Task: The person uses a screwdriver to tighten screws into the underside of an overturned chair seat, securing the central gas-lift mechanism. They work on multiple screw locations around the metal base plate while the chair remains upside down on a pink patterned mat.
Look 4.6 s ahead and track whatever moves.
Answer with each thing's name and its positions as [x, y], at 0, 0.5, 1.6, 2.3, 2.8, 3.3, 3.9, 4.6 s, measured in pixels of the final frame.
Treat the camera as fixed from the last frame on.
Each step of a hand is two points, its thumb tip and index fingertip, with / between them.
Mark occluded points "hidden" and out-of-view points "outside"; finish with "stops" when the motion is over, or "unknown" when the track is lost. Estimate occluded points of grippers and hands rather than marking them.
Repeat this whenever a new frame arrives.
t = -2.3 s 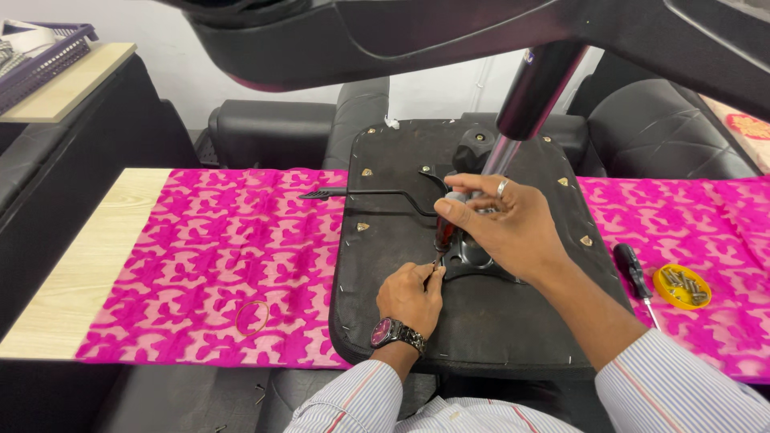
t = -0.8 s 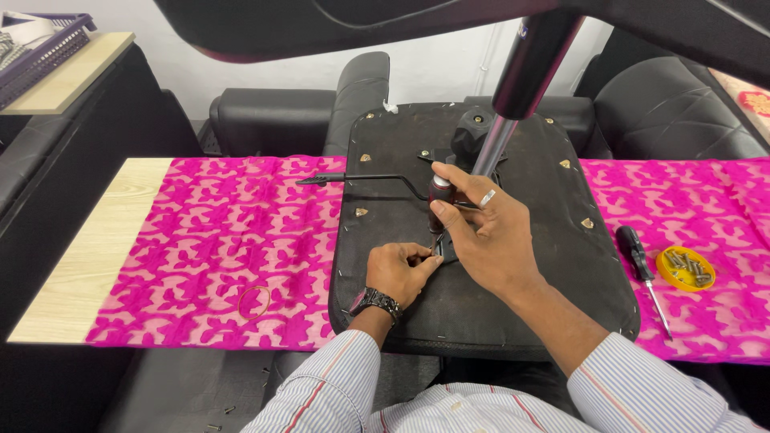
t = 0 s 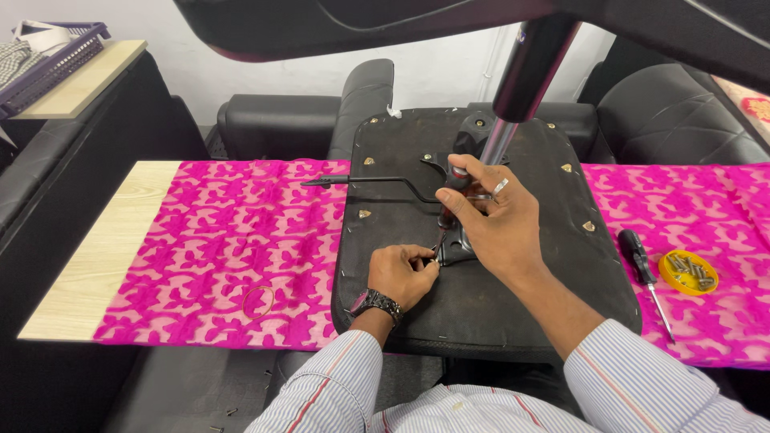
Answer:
right hand: [444, 194]/[452, 159] [445, 190]/[448, 153] [428, 195]/[438, 157] [435, 192]/[444, 158] [440, 189]/[444, 157] [442, 192]/[451, 154] [433, 193]/[444, 154] [460, 185]/[467, 148]

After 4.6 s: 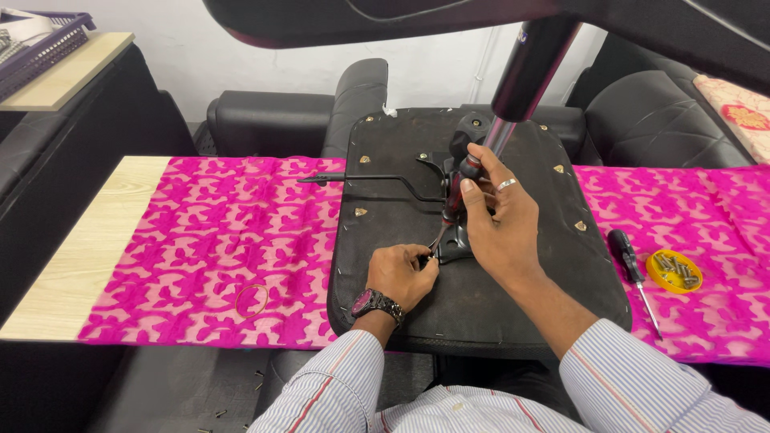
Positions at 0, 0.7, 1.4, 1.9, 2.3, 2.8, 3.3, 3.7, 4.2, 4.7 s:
right hand: [463, 182]/[471, 146] [455, 185]/[468, 149] [450, 184]/[460, 153] [445, 183]/[460, 154] [439, 186]/[455, 152] [444, 179]/[457, 144] [446, 189]/[446, 153] [445, 184]/[445, 149] [447, 185]/[446, 148] [439, 188]/[453, 152]

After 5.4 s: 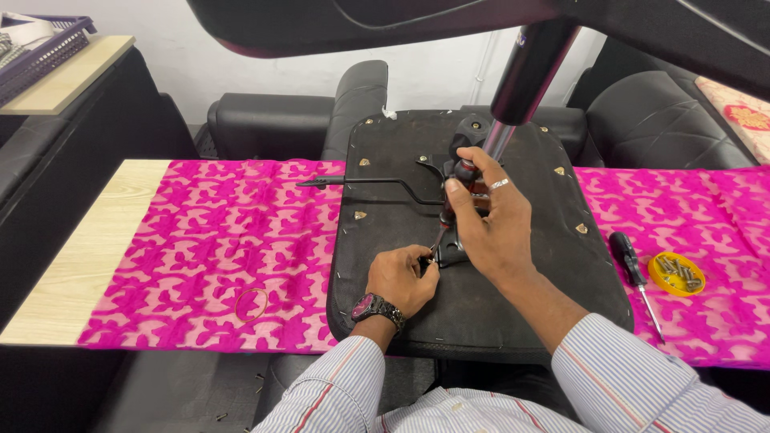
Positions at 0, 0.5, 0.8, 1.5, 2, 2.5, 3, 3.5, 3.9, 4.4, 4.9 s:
red and black screwdriver: [451, 208] [448, 211] [446, 210] [447, 208] [451, 207] [450, 208] [455, 203] [464, 206] [501, 206] [497, 213] [466, 210]
right hand: [452, 184]/[459, 153] [439, 188]/[454, 153] [440, 187]/[452, 153] [453, 183]/[461, 147] [459, 188]/[461, 154] [445, 189]/[462, 152] [459, 179]/[470, 142] [477, 183]/[490, 147] [524, 181]/[542, 149] [523, 190]/[541, 161] [480, 190]/[493, 151]

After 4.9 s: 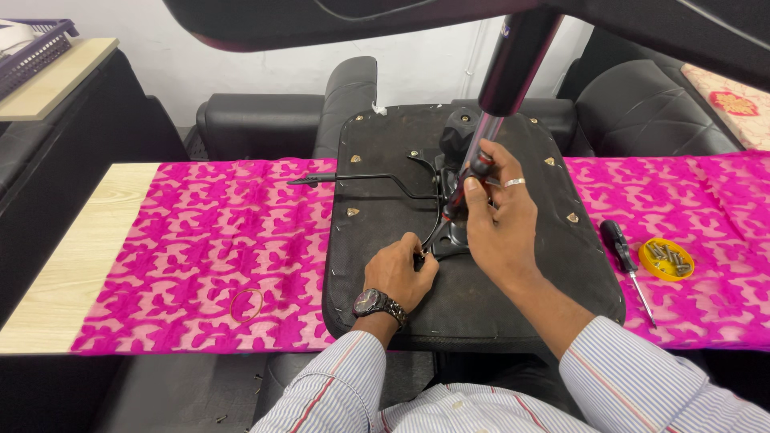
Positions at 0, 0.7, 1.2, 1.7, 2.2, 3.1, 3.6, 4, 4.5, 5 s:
red and black screwdriver: [457, 201] [431, 209] [437, 204] [450, 199] [451, 207] [448, 203] [443, 206] [441, 202] [439, 203] [441, 208]
right hand: [471, 181]/[482, 142] [422, 190]/[434, 158] [438, 183]/[444, 146] [455, 182]/[459, 146] [445, 193]/[464, 152] [454, 186]/[464, 144] [433, 185]/[448, 147] [435, 184]/[449, 146] [443, 189]/[440, 149] [430, 185]/[440, 154]

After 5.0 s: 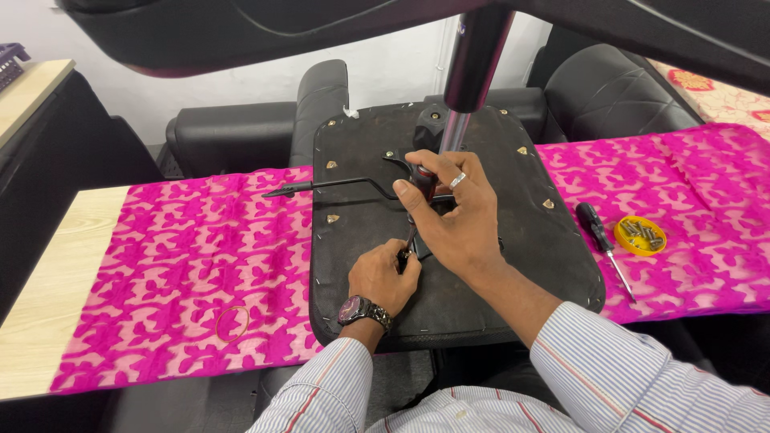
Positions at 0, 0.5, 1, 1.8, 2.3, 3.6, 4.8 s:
right hand: [403, 186]/[410, 155] [404, 185]/[410, 148] [416, 185]/[422, 140] [403, 190]/[407, 146] [417, 183]/[429, 143] [415, 179]/[421, 143] [410, 187]/[422, 145]

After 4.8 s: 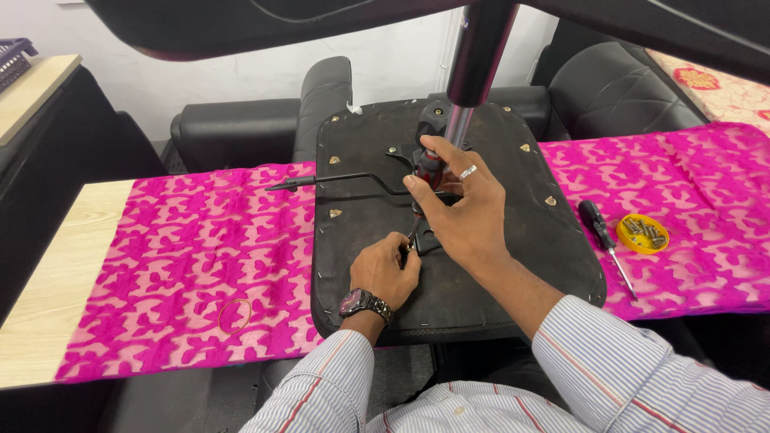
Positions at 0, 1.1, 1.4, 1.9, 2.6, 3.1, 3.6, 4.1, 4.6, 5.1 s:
red and black screwdriver: [421, 195] [446, 183] [487, 224] [467, 240] [470, 229] [473, 230] [480, 232] stops
small metal screw: [409, 248] [406, 243] [397, 238] [403, 241] [404, 243] [408, 241] [453, 236] [516, 222] [512, 217] [466, 217]
left hand: [414, 254]/[405, 248] [412, 246]/[406, 250] [404, 235]/[396, 239] [409, 241]/[401, 242] [413, 243]/[404, 245] [419, 240]/[406, 247] [464, 232]/[462, 229] [524, 227]/[515, 222] [522, 219]/[509, 225] [473, 219]/[463, 225]
right hand: [413, 179]/[425, 138] [458, 155]/[475, 114] [471, 192]/[481, 170] [457, 242]/[461, 206] [455, 232]/[460, 203] [456, 226]/[464, 204] [462, 236]/[465, 224] [523, 217]/[520, 214] [617, 249]/[647, 244] [630, 251]/[655, 255]

